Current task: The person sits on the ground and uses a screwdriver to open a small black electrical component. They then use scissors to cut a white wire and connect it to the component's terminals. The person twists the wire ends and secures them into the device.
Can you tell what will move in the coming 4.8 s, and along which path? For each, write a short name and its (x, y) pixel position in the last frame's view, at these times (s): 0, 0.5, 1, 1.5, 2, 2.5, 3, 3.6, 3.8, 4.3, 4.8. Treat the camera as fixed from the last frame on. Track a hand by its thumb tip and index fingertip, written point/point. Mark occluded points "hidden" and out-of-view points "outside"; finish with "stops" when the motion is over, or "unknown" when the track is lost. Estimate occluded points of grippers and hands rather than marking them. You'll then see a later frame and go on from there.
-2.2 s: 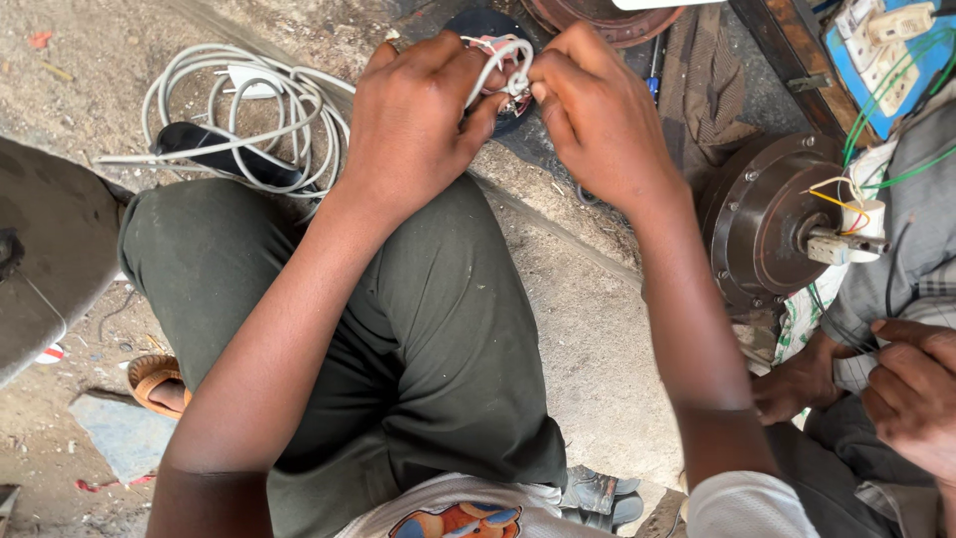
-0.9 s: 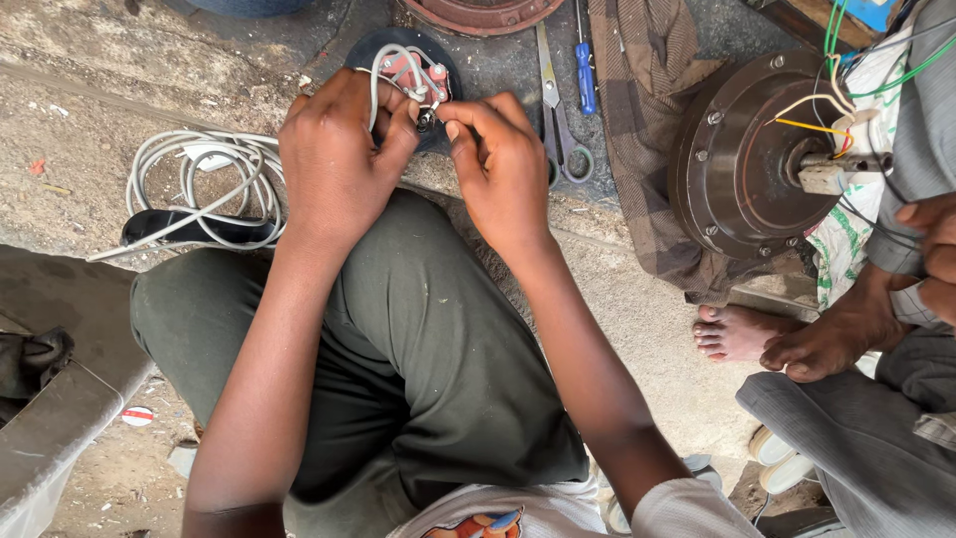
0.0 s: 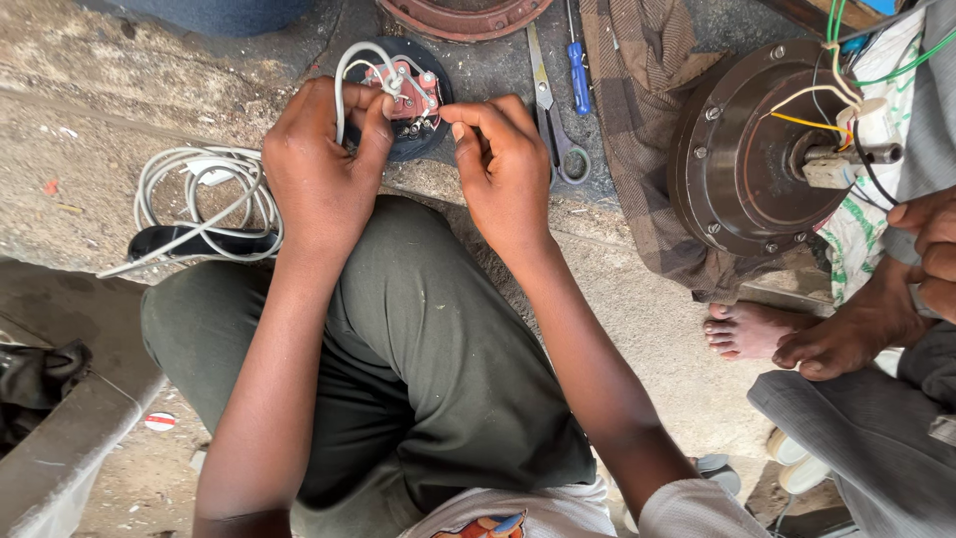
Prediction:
white electrical cable: (246, 187) (248, 191) (233, 188) (240, 184) (218, 176) (214, 178) (213, 178) (206, 182) (209, 179) (213, 185) (206, 188)
left hand: (384, 103)/(368, 106) (376, 99)/(358, 106) (375, 105)/(345, 103) (406, 129)/(404, 94) (383, 124)/(377, 115) (381, 132)/(378, 116) (386, 132)/(381, 120) (384, 137)/(380, 125) (385, 134)/(382, 125) (379, 133)/(371, 121) (378, 134)/(369, 126)
right hand: (461, 130)/(445, 110) (418, 93)/(421, 82) (430, 90)/(434, 86) (427, 120)/(433, 121) (431, 89)/(440, 93) (413, 118)/(403, 102) (408, 81)/(435, 113) (414, 124)/(408, 106) (407, 129)/(409, 115) (394, 91)/(424, 105) (421, 129)/(424, 107)

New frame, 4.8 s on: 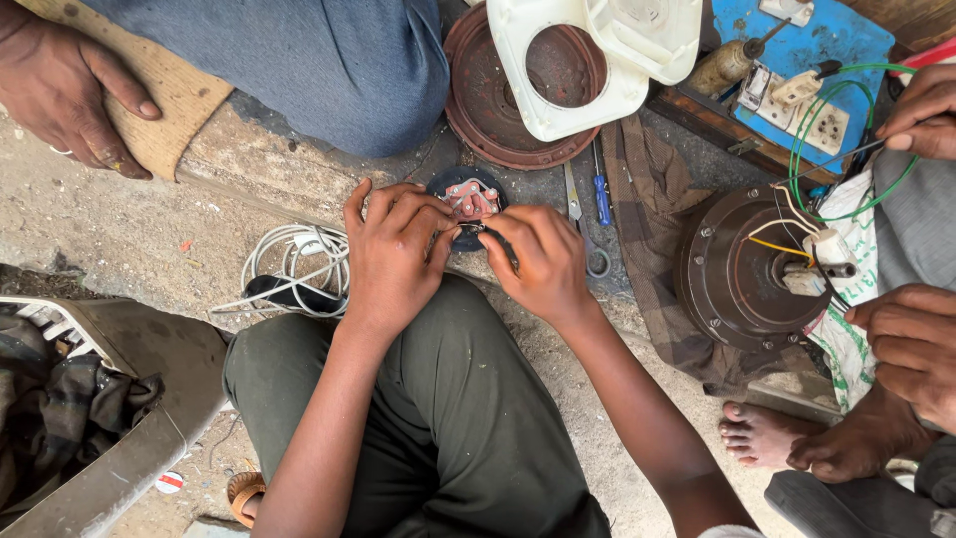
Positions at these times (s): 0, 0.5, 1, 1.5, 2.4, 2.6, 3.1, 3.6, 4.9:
white electrical cable: (326, 257) (324, 257) (327, 258) (331, 260) (352, 259) (353, 260) (334, 260) (326, 260) (358, 258)
left hand: (451, 234)/(447, 227) (455, 235)/(448, 227) (455, 227)/(452, 216) (449, 226)/(450, 219) (451, 222)/(457, 217) (463, 224)/(463, 198) (441, 231)/(434, 207) (431, 218)/(417, 199) (456, 230)/(455, 214)
right hand: (485, 232)/(491, 217) (476, 229)/(487, 224) (474, 212)/(489, 222) (473, 215)/(495, 246) (476, 333)/(494, 350) (476, 334)/(493, 350) (476, 332)/(491, 352) (477, 334)/(492, 352) (406, 373)/(439, 375)

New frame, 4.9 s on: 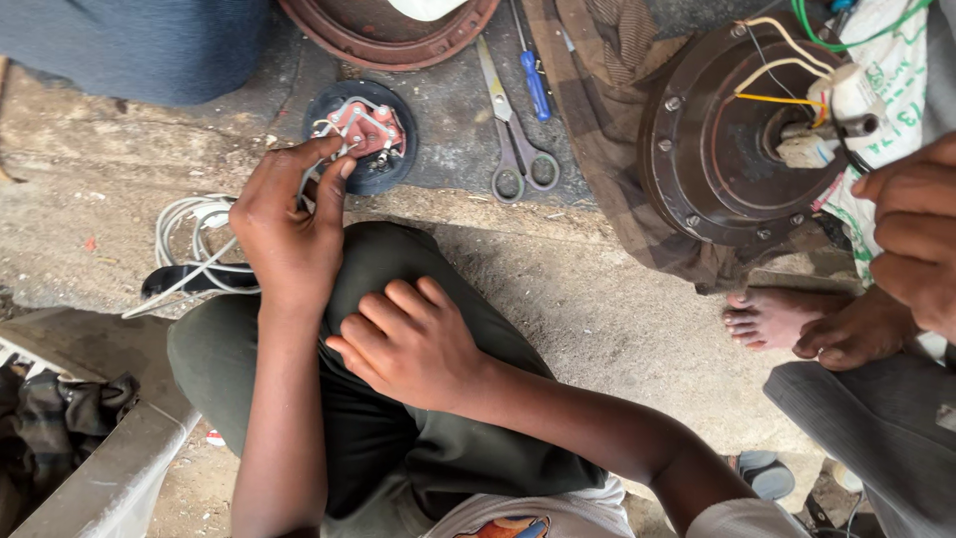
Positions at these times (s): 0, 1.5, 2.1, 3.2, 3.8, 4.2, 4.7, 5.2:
white electrical cable: (221, 236) (217, 235) (230, 235) (239, 225) (240, 229) (235, 230) (229, 238) (221, 242)
left hand: (345, 164)/(333, 146) (350, 162)/(344, 139) (372, 162)/(356, 136) (367, 142)/(366, 122) (366, 145)/(367, 119) (370, 150)/(367, 123) (365, 152)/(354, 134) (361, 171)/(344, 120)
right hand: (332, 346)/(370, 341) (396, 160)/(402, 141) (398, 159)/(402, 137) (404, 156)/(405, 137) (400, 154)/(406, 138) (403, 155)/(411, 145) (403, 154)/(406, 140) (402, 143)/(405, 133)

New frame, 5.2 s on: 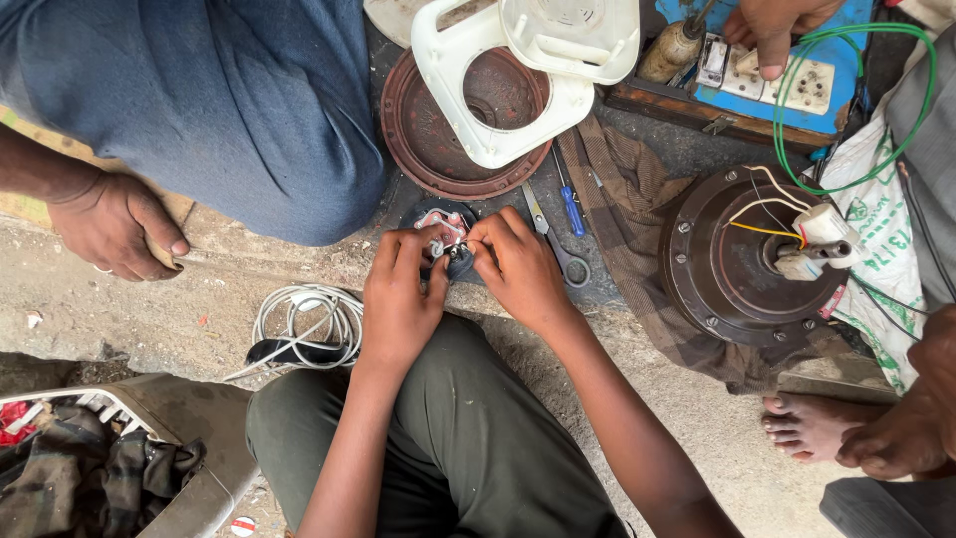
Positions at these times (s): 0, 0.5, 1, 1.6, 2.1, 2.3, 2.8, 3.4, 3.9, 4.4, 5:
round black component with pink terminal block: (442, 236) (443, 234) (445, 233) (443, 236) (442, 234) (446, 231) (448, 228) (457, 221) stops
left hand: (443, 266)/(438, 228) (442, 257)/(434, 225) (446, 260)/(438, 231) (445, 268)/(434, 237) (444, 259)/(435, 234) (449, 257)/(443, 228) (448, 253)/(446, 224) stops

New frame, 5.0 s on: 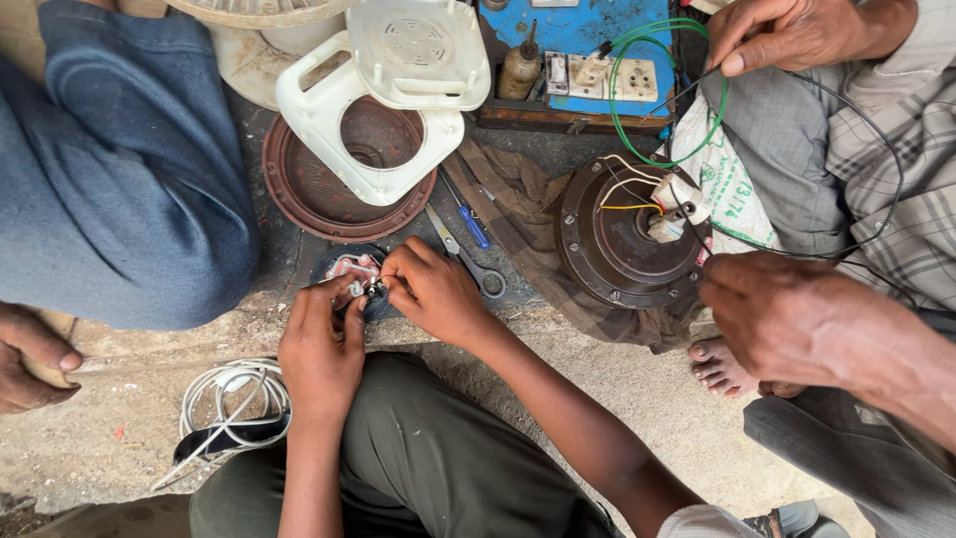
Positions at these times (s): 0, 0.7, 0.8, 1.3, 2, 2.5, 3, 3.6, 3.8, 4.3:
white electrical cable: (260, 392) (256, 395) (255, 395) (256, 397) (273, 393) (247, 403) (151, 439) (61, 493) outside outside
left hand: (359, 303)/(348, 279) (359, 303)/(348, 278) (359, 303)/(346, 279) (358, 305)/(347, 280) (360, 304)/(349, 282) (359, 307)/(346, 284) (357, 305)/(343, 283) (356, 311)/(341, 292) (351, 312)/(335, 297) (355, 320)/(336, 299)

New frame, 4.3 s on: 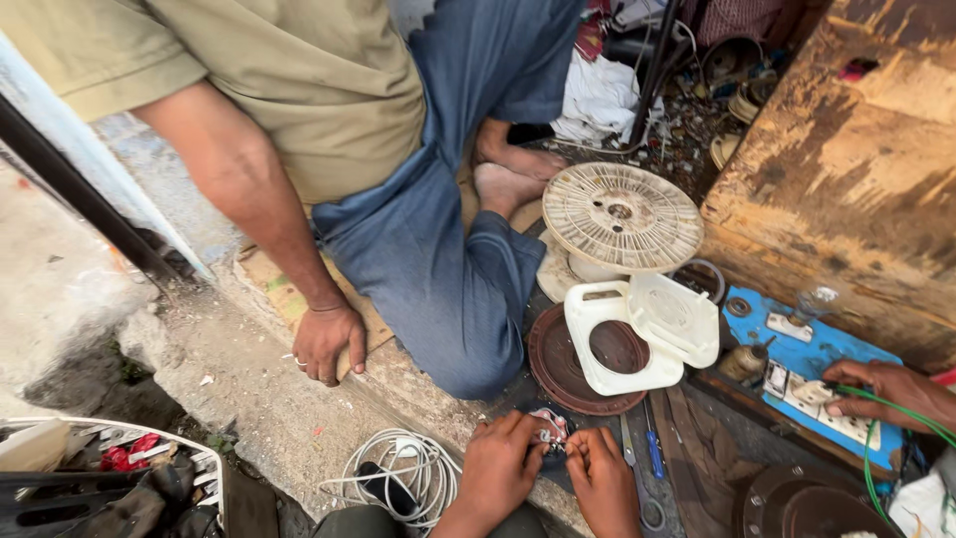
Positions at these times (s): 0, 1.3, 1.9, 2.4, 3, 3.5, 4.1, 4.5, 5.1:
white electrical cable: (424, 466) outside outside outside (496, 406) (526, 378) (526, 372) (510, 365) (499, 358)
round black component with pink terminal block: (548, 432) (547, 444) (547, 444) (547, 444) (547, 444) (547, 417) (544, 412) stops
left hand: (541, 451)/(542, 427) (449, 410)/(405, 366) (458, 391)/(440, 351) (470, 406)/(524, 438) (515, 412)/(504, 420) (561, 420)/(554, 393) (549, 426)/(545, 394) (543, 422)/(549, 397) (541, 420)/(550, 394)
right hand: (572, 455)/(577, 450) (586, 470)/(587, 465) (587, 473)/(586, 470) (584, 462)/(587, 456) (581, 436)/(584, 429) (574, 427)/(580, 420) (575, 423)/(580, 417) (574, 419)/(578, 410) (558, 405)/(563, 396)

